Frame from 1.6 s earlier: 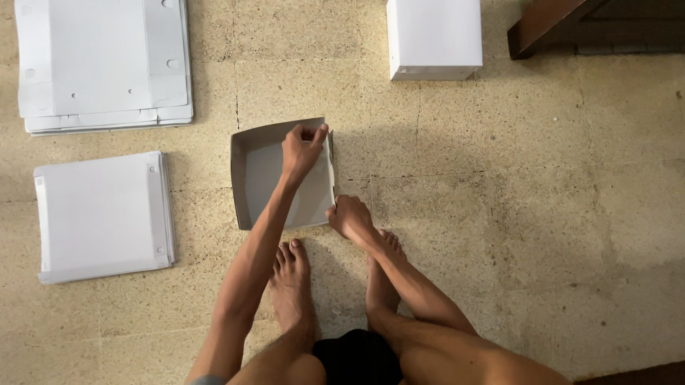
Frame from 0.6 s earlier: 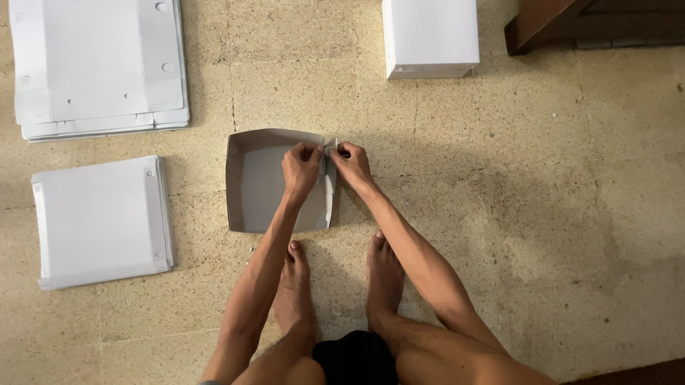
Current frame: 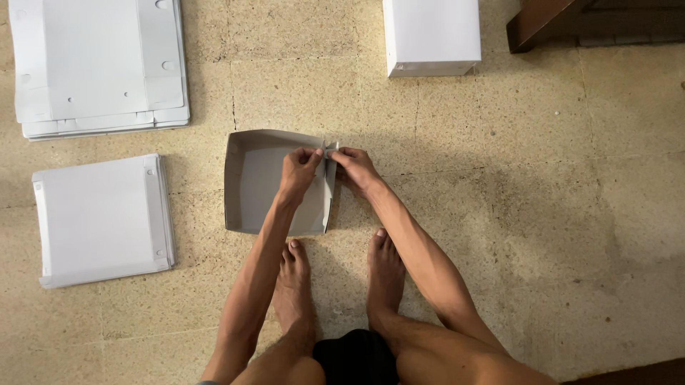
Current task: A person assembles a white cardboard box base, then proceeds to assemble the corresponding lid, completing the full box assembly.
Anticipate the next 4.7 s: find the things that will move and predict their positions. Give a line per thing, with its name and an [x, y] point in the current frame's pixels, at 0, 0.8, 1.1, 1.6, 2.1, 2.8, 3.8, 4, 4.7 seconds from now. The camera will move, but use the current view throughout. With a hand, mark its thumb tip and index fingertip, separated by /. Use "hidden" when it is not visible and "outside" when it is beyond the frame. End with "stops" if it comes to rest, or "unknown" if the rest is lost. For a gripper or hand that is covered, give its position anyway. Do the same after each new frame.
open cardboard box base: [278, 183] [275, 189] [272, 186] [271, 186] [266, 168] [283, 168] [281, 167] [281, 168] [289, 164]
left hand: [323, 151]/[321, 156] [331, 167]/[332, 160] [329, 171]/[329, 160] [330, 168]/[330, 156] [325, 173]/[326, 175] [335, 196]/[336, 201] [249, 201]/[237, 179] [250, 198]/[242, 176] [244, 207]/[237, 180]
right hand: [328, 152]/[332, 157] [329, 157]/[326, 167] [326, 163]/[322, 170] [328, 166]/[325, 160] [343, 162]/[338, 157] [343, 177]/[341, 168] [337, 184]/[330, 164] [335, 182]/[326, 164] [338, 190]/[344, 162]

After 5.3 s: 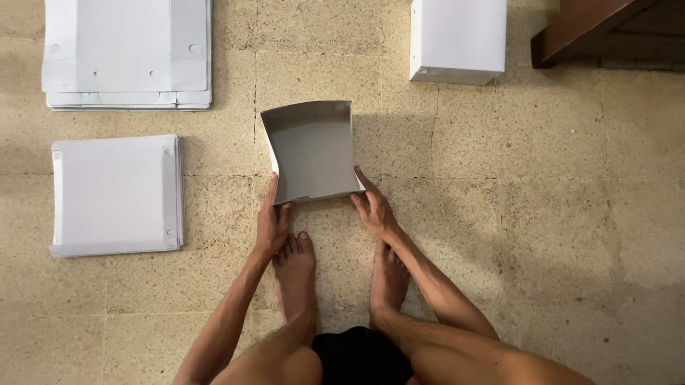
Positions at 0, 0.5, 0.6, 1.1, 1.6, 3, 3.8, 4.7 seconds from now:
open cardboard box base: [311, 152] [311, 152] [311, 152] [311, 153] [314, 155] [321, 136] [321, 127] [321, 127]
left hand: [292, 203]/[276, 175] [292, 202]/[277, 175] [292, 202]/[278, 175] [291, 202]/[276, 175] [272, 200]/[263, 176] [262, 120]/[255, 106] [173, 160]/[153, 141] [175, 151]/[160, 137]
right hand: [351, 195]/[355, 169] [352, 193]/[354, 169] [352, 193]/[354, 168] [352, 193]/[356, 168] [354, 203]/[364, 168] [364, 117]/[375, 107] [394, 162]/[400, 148] [374, 175]/[383, 155]

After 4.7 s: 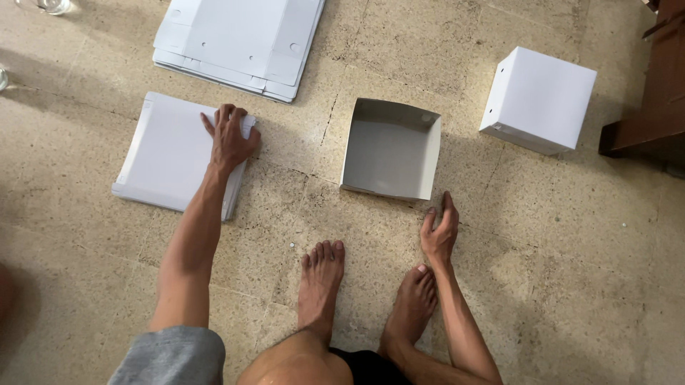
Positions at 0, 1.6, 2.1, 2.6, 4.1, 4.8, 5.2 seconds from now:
open cardboard box base: [392, 150] [392, 150] [392, 150] [386, 113] [383, 111] [399, 95] [399, 95]
shallow cardboard box lid: [184, 155] [161, 144] [61, 137] hidden [405, 219] [400, 219] [387, 219]
left hand: [254, 132]/[246, 115] [200, 94]/[201, 97] [5, 128]/outside unknown
right hand: [433, 209]/[447, 193] [432, 209]/[447, 193] [417, 213]/[452, 189] [406, 165]/[433, 152] [463, 196]/[459, 196] [458, 191]/[449, 190] [449, 186]/[440, 186]

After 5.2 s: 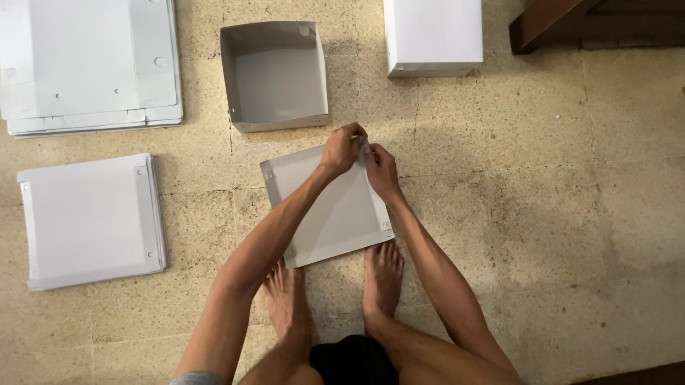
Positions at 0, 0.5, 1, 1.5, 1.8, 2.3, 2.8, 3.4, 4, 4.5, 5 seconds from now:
shallow cardboard box lid: [326, 203] [326, 208] [323, 207] [319, 208] [319, 208] [317, 211] [317, 212] [314, 208] stops
left hand: [362, 138]/[367, 136] [359, 142]/[354, 144] [355, 151]/[352, 149] [353, 156]/[351, 151] [353, 159]/[351, 152] [353, 161]/[351, 157] [355, 160]/[353, 157] [348, 161]/[348, 156] [349, 162]/[350, 159] [345, 160]/[346, 158] [343, 160]/[344, 158]
right hand: [368, 149]/[360, 152] [362, 153]/[359, 154] [358, 153]/[356, 155] [350, 150]/[350, 153] [351, 151]/[352, 153] [350, 157]/[349, 161] [349, 157]/[348, 160] [348, 154]/[349, 153] [347, 157]/[347, 154] stops

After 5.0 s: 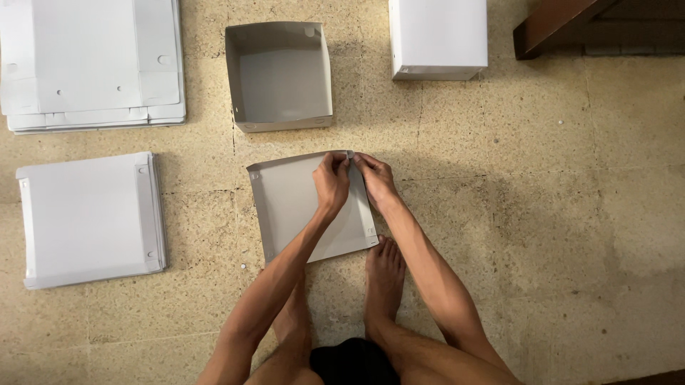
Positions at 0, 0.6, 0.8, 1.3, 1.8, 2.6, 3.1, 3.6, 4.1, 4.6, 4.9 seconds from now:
shallow cardboard box lid: [312, 207] [311, 209] [312, 207] [323, 198] [343, 177] [334, 174] [335, 175] [336, 181] [335, 183] [349, 180] [351, 182]
left hand: [347, 161]/[348, 159] [347, 162]/[350, 159] [348, 163]/[352, 157] [356, 147]/[359, 147] [366, 139]/[365, 134] [362, 141]/[362, 140] [359, 142]/[359, 141] [353, 141]/[355, 128] [354, 155]/[365, 127] [310, 172]/[313, 153] [296, 160]/[273, 145]
right hand: [348, 156]/[348, 151] [347, 156]/[345, 153] [352, 158]/[352, 152] [362, 151]/[361, 145] [373, 136]/[372, 132] [369, 131]/[365, 130] [365, 133]/[361, 130] [361, 144]/[356, 124] [361, 147]/[361, 123] [395, 133]/[392, 120] [403, 132]/[399, 123]

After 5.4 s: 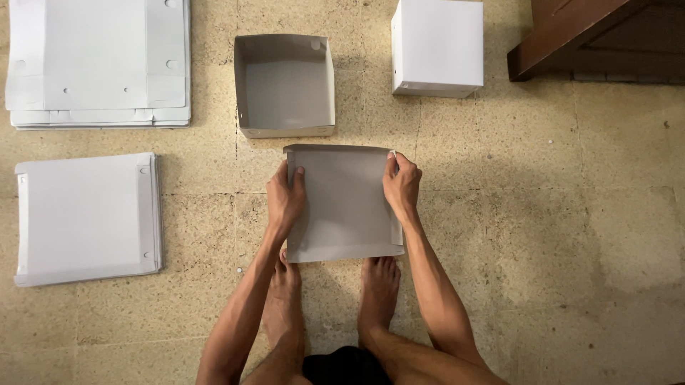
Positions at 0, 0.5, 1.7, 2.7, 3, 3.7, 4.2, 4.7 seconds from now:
shallow cardboard box lid: [342, 203] [345, 211] [307, 197] [306, 202] [310, 202] [325, 198] [326, 194] [326, 176]
left hand: [303, 173]/[304, 179] [306, 182]/[307, 183] [345, 162]/[347, 161] [348, 163]/[349, 164] [360, 174]/[363, 173] [376, 222]/[371, 211] [372, 224]/[370, 217] [334, 226]/[342, 221]
right hand: [393, 160]/[388, 163] [392, 161]/[387, 174] [367, 169]/[367, 158] [361, 174]/[358, 171] [364, 184]/[360, 179] [385, 181]/[382, 177] [390, 191]/[387, 185] [375, 215]/[376, 209]

